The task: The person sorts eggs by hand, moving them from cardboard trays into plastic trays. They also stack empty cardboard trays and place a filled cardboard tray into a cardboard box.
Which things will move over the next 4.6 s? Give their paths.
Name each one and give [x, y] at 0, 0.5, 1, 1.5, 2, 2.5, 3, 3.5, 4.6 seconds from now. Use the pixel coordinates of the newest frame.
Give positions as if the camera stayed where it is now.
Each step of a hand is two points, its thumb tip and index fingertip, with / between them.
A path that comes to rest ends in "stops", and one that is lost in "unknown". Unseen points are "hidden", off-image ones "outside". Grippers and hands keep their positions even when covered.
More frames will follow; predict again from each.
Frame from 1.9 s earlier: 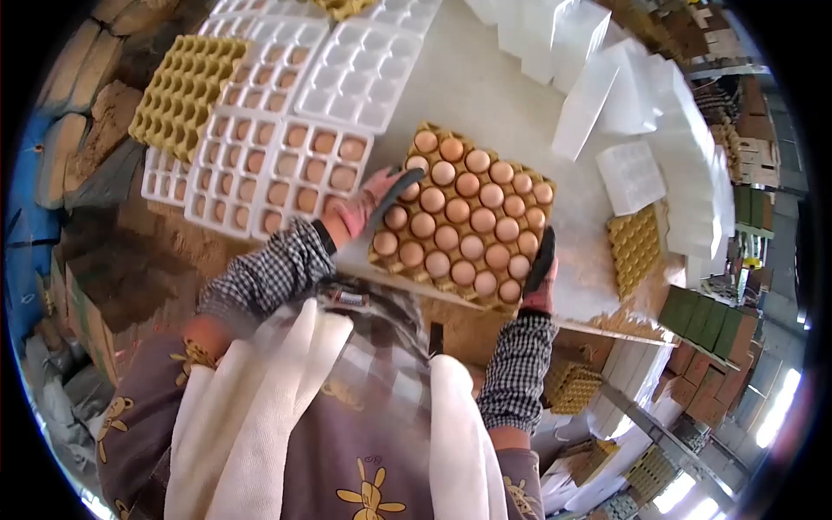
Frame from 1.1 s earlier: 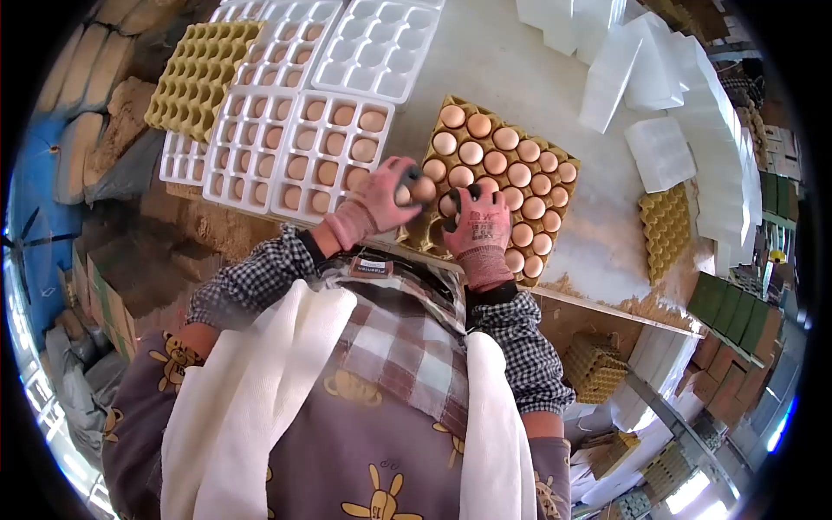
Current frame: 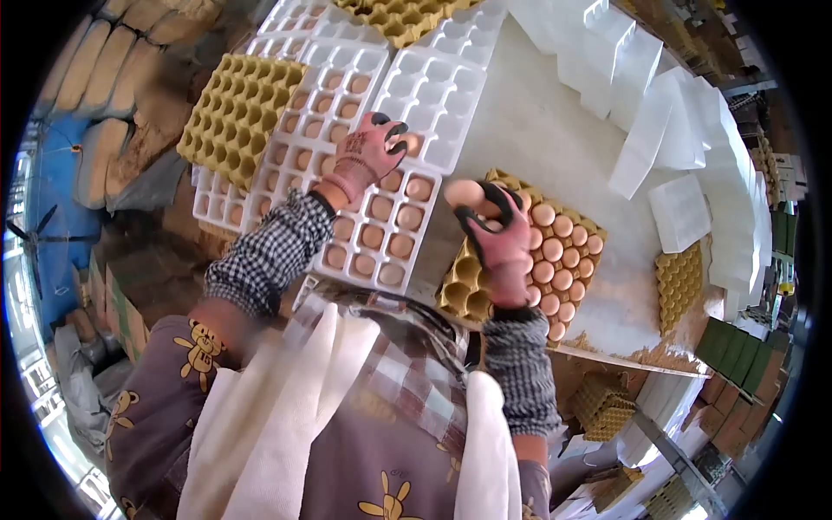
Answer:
handful of brown eggs: [406, 143] [393, 123] [388, 124] [396, 121] [396, 121] [396, 121] hidden hidden hidden
handful of brown eggs: [468, 198] [445, 104] [430, 142] stops
handful of brown eggs: hidden hidden hidden [491, 207] [495, 191] [543, 215] [418, 77] [393, 85] [406, 87]
handful of brown eggs: hidden hidden hidden [551, 239] [590, 246] [602, 233] [524, 152] [442, 75] [448, 83]
left hand: [399, 151]/[396, 123] [385, 123]/[391, 94] [387, 121]/[389, 95] [484, 201]/[492, 195] [492, 201]/[498, 172] [543, 211]/[544, 204] [423, 76]/[411, 64] [398, 99]/[398, 71] [421, 107]/[416, 84]
right hand: [460, 214]/[484, 184] [434, 98]/[452, 78] [444, 170]/[468, 137] [551, 234]/[554, 213] [594, 237]/[592, 220] [606, 235]/[606, 218] [528, 139]/[524, 127] [422, 90]/[428, 69] [538, 155]/[546, 136]

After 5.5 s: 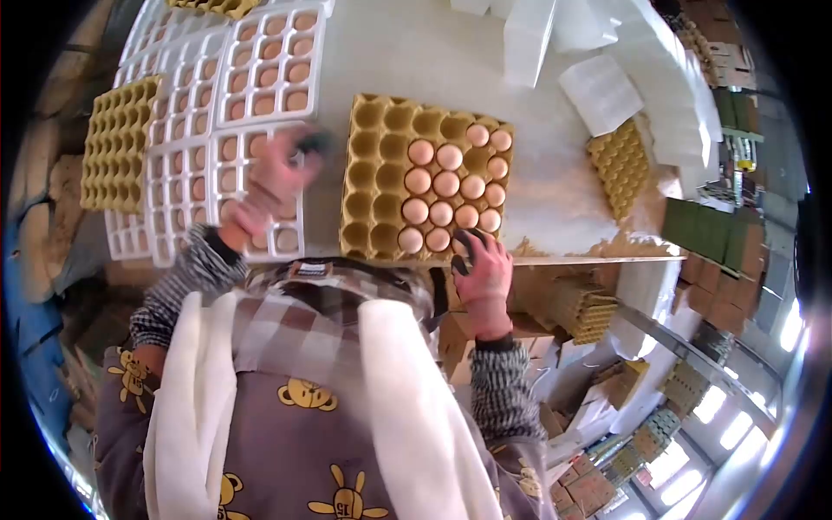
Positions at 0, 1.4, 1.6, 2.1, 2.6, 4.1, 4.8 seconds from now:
empty yellow cardboard egg tray: [120, 143] [120, 143] [120, 143] [106, 146] [98, 136] [128, 152] [118, 126]
handful of brown eggs: hidden [319, 128] [191, 60] [172, 56] hidden hidden hidden
handful of brown eggs: [439, 239] [459, 202] [367, 171] [199, 68] [179, 31] [193, 34] hidden
left hand: [317, 160]/[322, 135] [307, 130]/[311, 115] [198, 69]/[180, 53] [167, 78]/[168, 46] [150, 92]/[146, 74] [175, 170]/[176, 141] [314, 145]/[319, 140]
right hand: [458, 259]/[463, 234] [458, 205]/[455, 188] [359, 182]/[362, 167] [194, 65]/[207, 52] [165, 53]/[173, 29] [201, 57]/[198, 40] [514, 194]/[519, 192]

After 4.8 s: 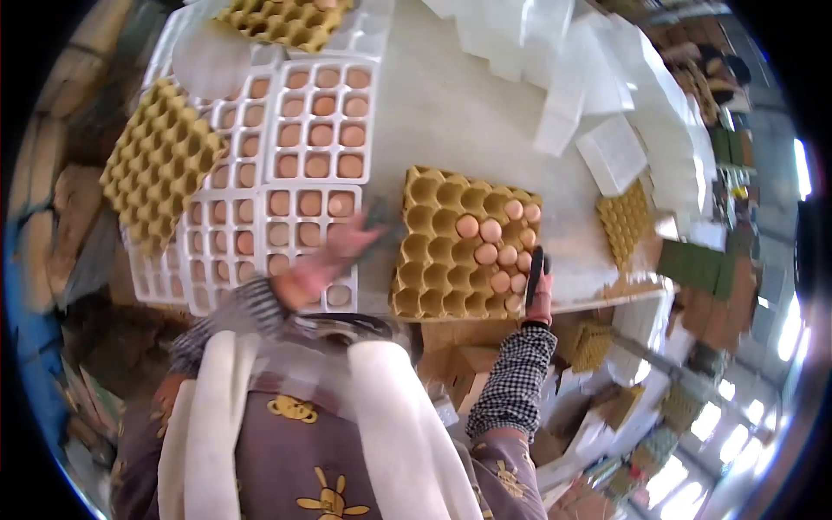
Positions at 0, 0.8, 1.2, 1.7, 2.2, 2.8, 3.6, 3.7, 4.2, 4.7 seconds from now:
yellow cardboard egg tray: [468, 244] [359, 217] [298, 226] [255, 224] [268, 231] [254, 230] [254, 230] [270, 226] [248, 240] [228, 228]
empty yellow cardboard egg tray: [161, 162] [161, 162] [161, 162] [161, 162] [161, 162] [161, 162] [122, 171] [134, 167] [134, 169] [127, 208]
white plastic egg tray: [562, 104] [562, 104] [562, 104] [570, 81] [432, 264] stops
left hand: [375, 217]/[370, 205] [265, 210]/[261, 185] [207, 215]/[208, 200] [177, 214]/[179, 207] [290, 239]/[257, 211] [426, 281]/[421, 242] [146, 247]/[131, 230] [163, 245]/[152, 225] [163, 248]/[153, 230] [189, 265]/[170, 242]
right hand: [538, 257]/[540, 252] [446, 254]/[426, 232] [386, 225]/[397, 216] [542, 108]/[576, 116] [596, 227]/[619, 220] [582, 292]/[610, 287] [235, 141]/[250, 108] [256, 133]/[273, 107] [269, 134]/[289, 125] [258, 106]/[274, 86]

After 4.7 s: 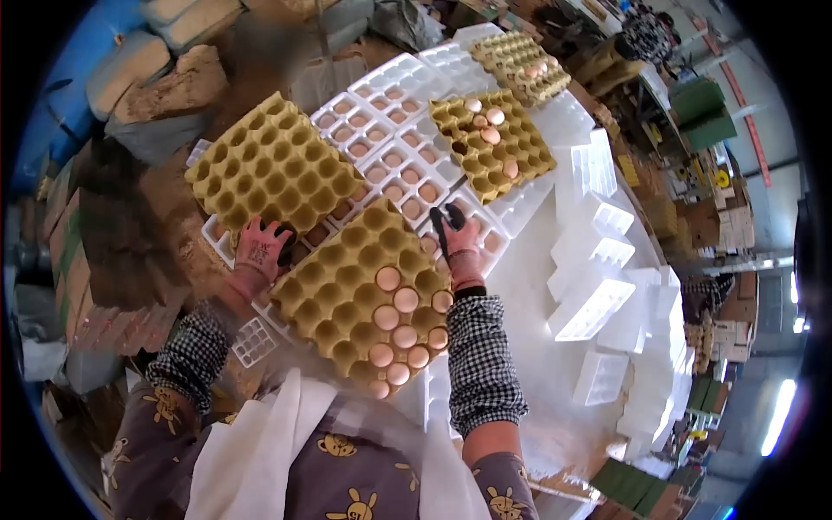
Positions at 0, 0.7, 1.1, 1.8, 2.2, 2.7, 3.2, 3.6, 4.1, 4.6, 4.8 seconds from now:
empty yellow cardboard egg tray: [273, 169] [276, 174] [309, 180] stops
stained cardboard egg tray: [491, 143] [495, 146] [430, 176] [428, 279] [411, 414] [335, 494] [309, 495] [303, 489] [297, 489] [298, 487] [309, 496]
brown egg: [510, 168] [510, 168] [510, 168] [417, 350] [360, 461] outside [255, 519] outside outside hidden hidden
brown egg: [490, 134] [490, 134] [490, 134] [490, 134] [403, 367] [316, 475] [251, 496] hidden hidden hidden hidden
pale egg: [495, 116] [495, 116] [495, 116] [495, 116] [495, 116] [495, 116] [495, 116] [495, 116] outside hidden hidden
left hand: [282, 263]/[282, 232] [273, 251]/[282, 224] [383, 186]/[397, 181] [364, 264]/[381, 257] [400, 387]/[402, 391] outside outside outside outside outside [335, 514]/[336, 509]
right hand: [433, 215]/[447, 207] [491, 198]/[509, 188] [401, 249]/[418, 235] [409, 372]/[457, 361] [381, 491]/[431, 507] outside outside [267, 518]/[264, 517] outside [261, 497]/[265, 495] [236, 468]/[237, 460]

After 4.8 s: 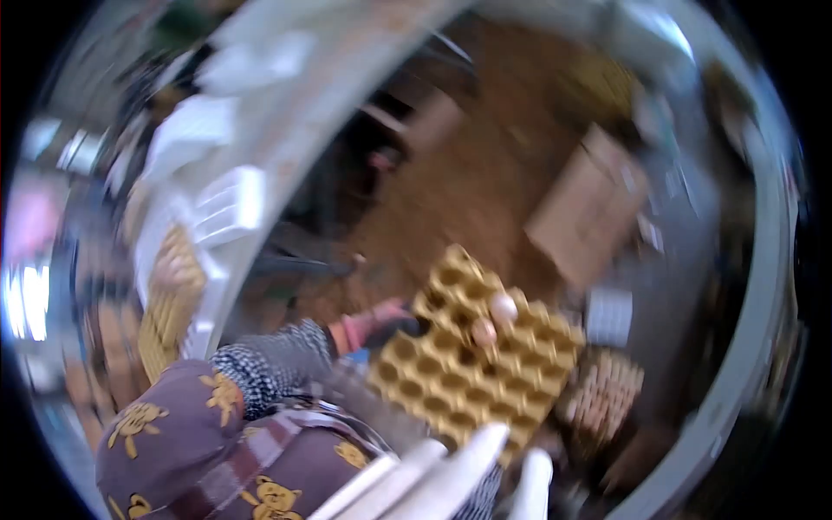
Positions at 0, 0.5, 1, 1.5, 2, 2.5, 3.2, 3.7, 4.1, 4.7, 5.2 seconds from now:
stained cardboard egg tray: [474, 348] [192, 275] [172, 359] stops
handful of brown eggs: hidden hidden [153, 277] [147, 291] [154, 274] [154, 260] [143, 251] [149, 262] hidden hidden hidden
handful of brown eggs: hidden hidden [164, 270] [162, 264] [149, 239] [156, 229] [132, 226] [141, 239] hidden hidden hidden
handful of brown eggs: hidden hidden hidden hidden [156, 266] [156, 266] [156, 266] [156, 266] [156, 266] [153, 240] [140, 241]
handful of brown eggs: hidden hidden hidden hidden hidden hidden [155, 235] [155, 235] [155, 235] [159, 233] [138, 186]
left hand: [418, 321]/[430, 316] [130, 343]/[134, 324] [155, 380]/[158, 379] [155, 288]/[146, 279] [161, 286]/[153, 271] [161, 268]/[158, 256] [146, 247]/[141, 243] [149, 256]/[144, 255] [123, 258]/[126, 257] [153, 248]/[146, 234] [147, 231]/[148, 221]
right hand: [431, 441]/[423, 436] [309, 260]/[308, 260] [173, 263]/[165, 249] [171, 272]/[164, 261] [150, 231]/[154, 230] [156, 223]/[161, 223] [136, 231]/[133, 222] [141, 241]/[137, 235] [133, 237]/[133, 234] [165, 243]/[158, 234] [139, 172]/[140, 183]

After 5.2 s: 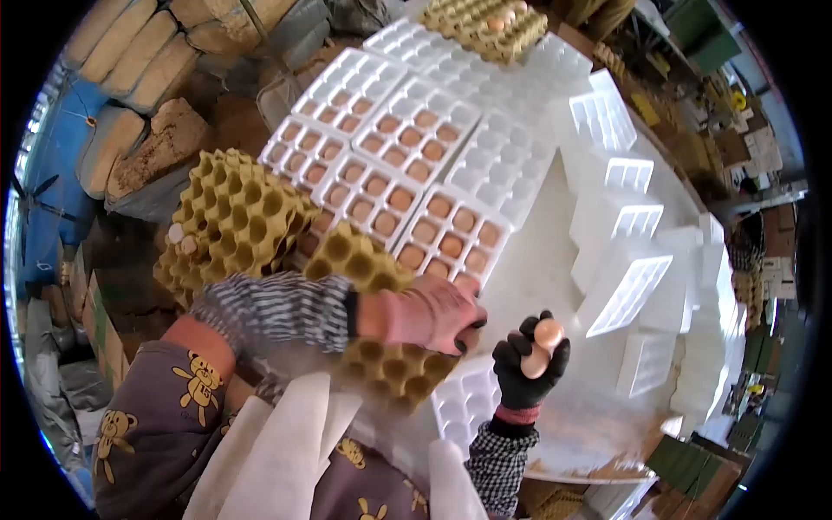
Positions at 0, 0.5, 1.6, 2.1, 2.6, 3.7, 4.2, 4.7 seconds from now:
yellow cardboard egg tray: [377, 318] [377, 318] [377, 318] [351, 315] [230, 236] hidden hidden hidden
white plastic egg tray: [646, 363] [646, 363] [646, 363] [646, 363] [646, 363] [649, 358] [582, 348] [582, 348]
white plastic egg tray: [627, 221] [627, 221] [627, 221] [627, 221] [627, 221] [595, 301] [526, 314] [527, 324]
white plastic egg tray: [624, 175] [624, 175] [624, 175] [624, 175] [624, 175] [624, 175] [624, 175] [583, 222]
white plastic egg tray: [673, 286] [673, 286] [673, 286] [673, 286] [673, 286] [673, 286] [673, 286] [633, 234]
handful of brown eggs: [429, 180] [426, 82] [421, 103] hidden hidden hidden hidden hidden
handful of brown eggs: [542, 347] [467, 109] [482, 119] hidden hidden hidden hidden hidden
left hand: [450, 346]/[469, 320] [428, 95]/[433, 77] [361, 254]/[381, 212] [299, 351]/[260, 291] [185, 262]/[154, 247] [544, 346]/[563, 327] [522, 340]/[531, 308] [567, 293]/[583, 257]
right hand: [567, 342]/[549, 311] [462, 109]/[474, 99] [480, 167]/[476, 150] [458, 417]/[506, 387] [481, 402]/[522, 394] [615, 379]/[635, 366] [605, 275]/[635, 251] [642, 255]/[662, 253]

